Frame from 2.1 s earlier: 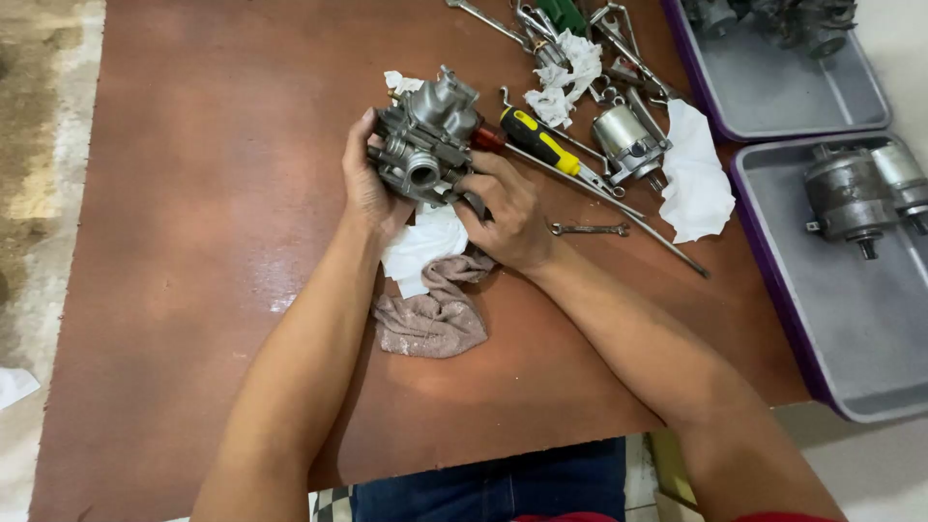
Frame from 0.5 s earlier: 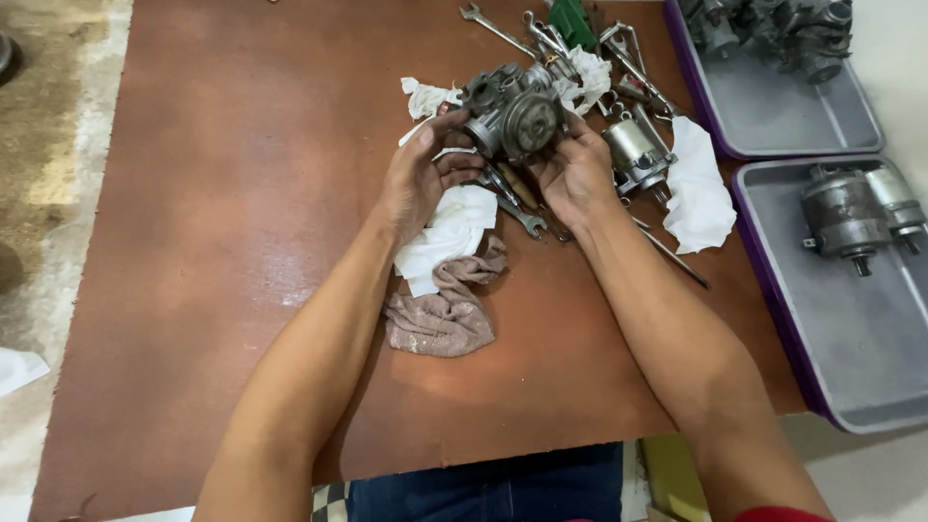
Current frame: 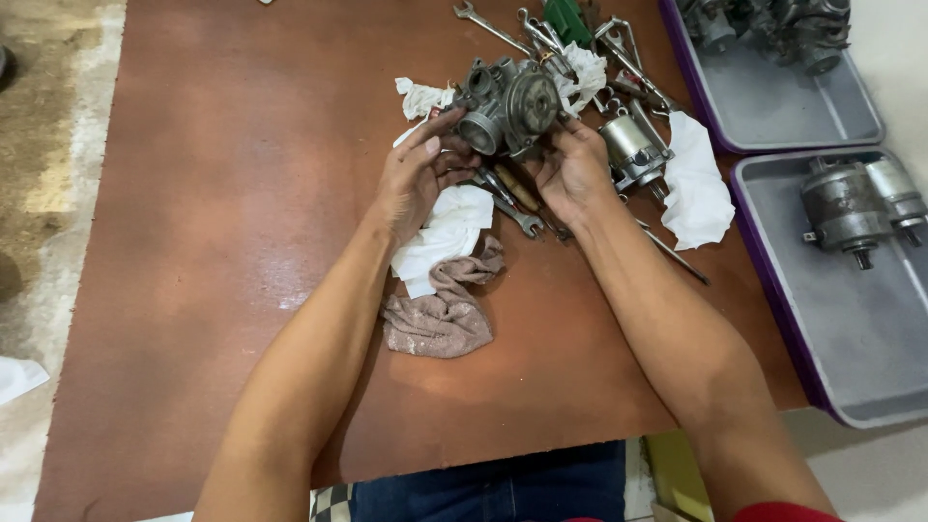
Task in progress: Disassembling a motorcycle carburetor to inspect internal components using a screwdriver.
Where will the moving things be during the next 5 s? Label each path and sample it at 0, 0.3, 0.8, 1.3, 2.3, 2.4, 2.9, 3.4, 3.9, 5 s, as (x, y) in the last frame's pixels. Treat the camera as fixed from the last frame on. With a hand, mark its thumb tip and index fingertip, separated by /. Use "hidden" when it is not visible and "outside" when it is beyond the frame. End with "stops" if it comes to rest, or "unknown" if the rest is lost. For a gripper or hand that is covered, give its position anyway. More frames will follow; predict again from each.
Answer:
grey metal carburetor: (506, 107) (495, 116) (503, 133) (509, 159) (513, 165) (510, 163) (475, 143) (431, 131) (409, 124) (408, 123)
left hand: (437, 140)/(458, 112) (430, 139)/(447, 123) (441, 141)/(436, 130) (472, 173)/(438, 173) (479, 192)/(436, 188) (481, 182)/(436, 180) (422, 135)/(423, 126) (368, 99)/(440, 111) (377, 110)/(437, 123) (385, 113)/(434, 134)
right hand: (547, 129)/(545, 112) (539, 125)/(532, 117) (539, 128)/(536, 125) (540, 135)/(536, 135) (536, 138)/(529, 122) (536, 140)/(529, 121) (507, 139)/(514, 102) (472, 147)/(480, 120) (487, 147)/(464, 104) (492, 157)/(460, 101)

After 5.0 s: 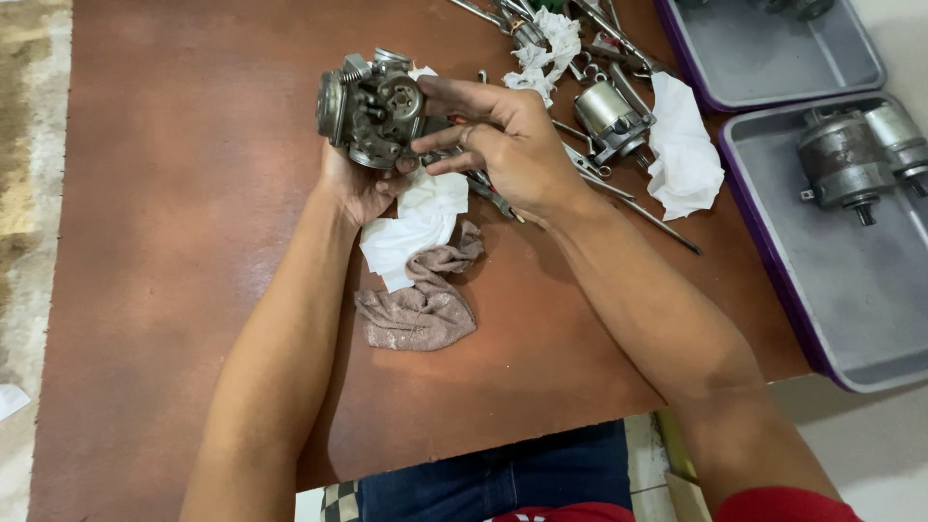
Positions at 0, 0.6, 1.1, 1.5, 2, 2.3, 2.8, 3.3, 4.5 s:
grey metal carburetor: (374, 110) (383, 116) (364, 133) (357, 136) (360, 154) (361, 156) (371, 153) (371, 156) (371, 163)
small screwdriver with clear red handle: (489, 194) (489, 194) (489, 194) (489, 194) (489, 194) (489, 194) (489, 194) (489, 194) (434, 168)
left hand: (353, 101)/(407, 119) (346, 99)/(407, 97) (312, 87)/(380, 79) (283, 74)/(358, 65) (301, 86)/(365, 88) (315, 91)/(361, 96) (355, 107)/(368, 93) (355, 109)/(365, 93) (328, 99)/(372, 99)
right hand: (462, 141)/(421, 82) (456, 119)/(435, 81) (425, 163)/(424, 120) (419, 181)/(414, 130) (416, 209)/(415, 151) (413, 211)/(415, 158) (490, 127)/(475, 106) (520, 161)/(528, 158) (479, 151)/(476, 122)

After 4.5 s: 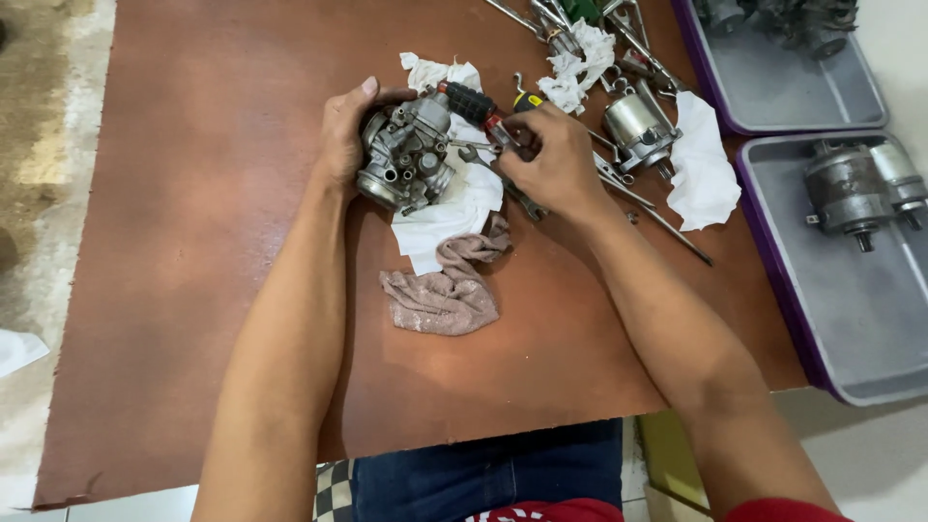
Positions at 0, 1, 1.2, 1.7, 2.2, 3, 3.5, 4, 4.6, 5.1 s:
small screwdriver with clear red handle: (515, 151) (433, 71) (388, 65) hidden (376, 57) hidden hidden hidden hidden hidden
left hand: (373, 87)/(411, 92) (385, 90)/(417, 95) (383, 89)/(417, 96) (383, 92)/(416, 96) (397, 101)/(414, 101) (394, 106)/(409, 100) stops
right hand: (511, 151)/(510, 123) (565, 9)/(535, 75) (543, 10)/(514, 80) (519, 19)/(485, 87) (504, 30)/(498, 96) (426, 91)/(444, 36) (475, 100)/(449, 55) (450, 123)/(444, 56) (429, 116)/(441, 65) (439, 116)/(437, 62)

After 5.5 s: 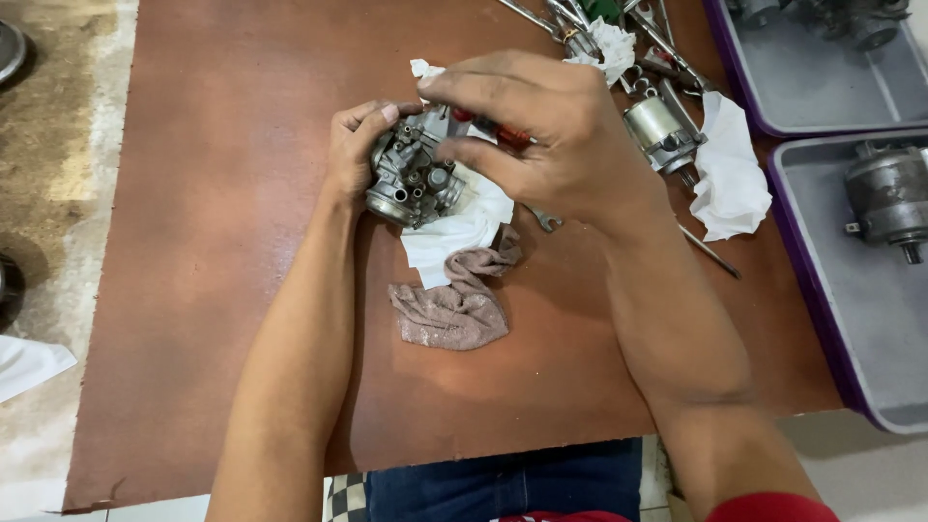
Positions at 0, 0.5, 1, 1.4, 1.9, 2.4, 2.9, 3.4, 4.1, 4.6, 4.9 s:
right hand: (438, 157)/(426, 89) (439, 150)/(446, 106) (462, 133)/(430, 82) (467, 129)/(425, 93) (474, 136)/(424, 92) (482, 125)/(445, 77) (432, 144)/(420, 58) (438, 129)/(431, 50) (435, 136)/(425, 79) (463, 124)/(417, 75) (430, 133)/(430, 63)

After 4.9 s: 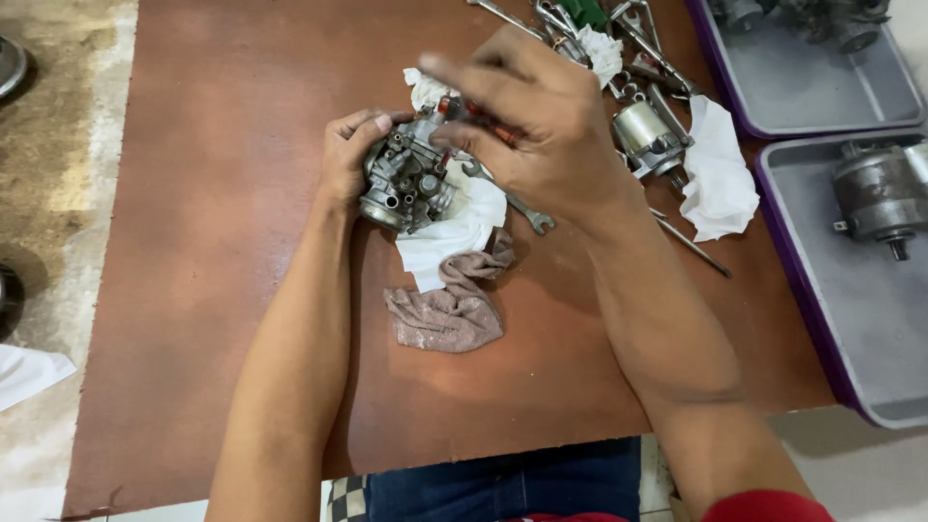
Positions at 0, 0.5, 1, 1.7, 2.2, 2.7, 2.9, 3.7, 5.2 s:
right hand: (424, 136)/(423, 68) (419, 147)/(420, 93) (444, 132)/(410, 72) (431, 126)/(423, 72) (460, 116)/(426, 61) (464, 126)/(431, 78) (455, 121)/(425, 68) (450, 122)/(438, 75) (448, 119)/(421, 84)

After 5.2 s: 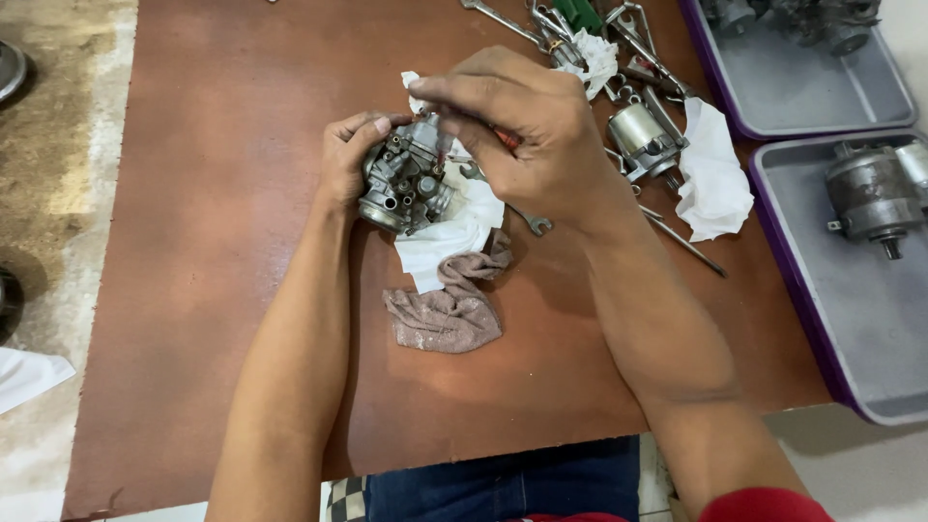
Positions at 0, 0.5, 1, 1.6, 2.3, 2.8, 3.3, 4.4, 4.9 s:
right hand: (444, 122)/(417, 88) (462, 129)/(433, 84) (459, 129)/(436, 80) (435, 132)/(417, 88) (463, 110)/(424, 88) (425, 130)/(414, 79) (449, 121)/(434, 66) (461, 125)/(431, 74) (425, 140)/(420, 102)

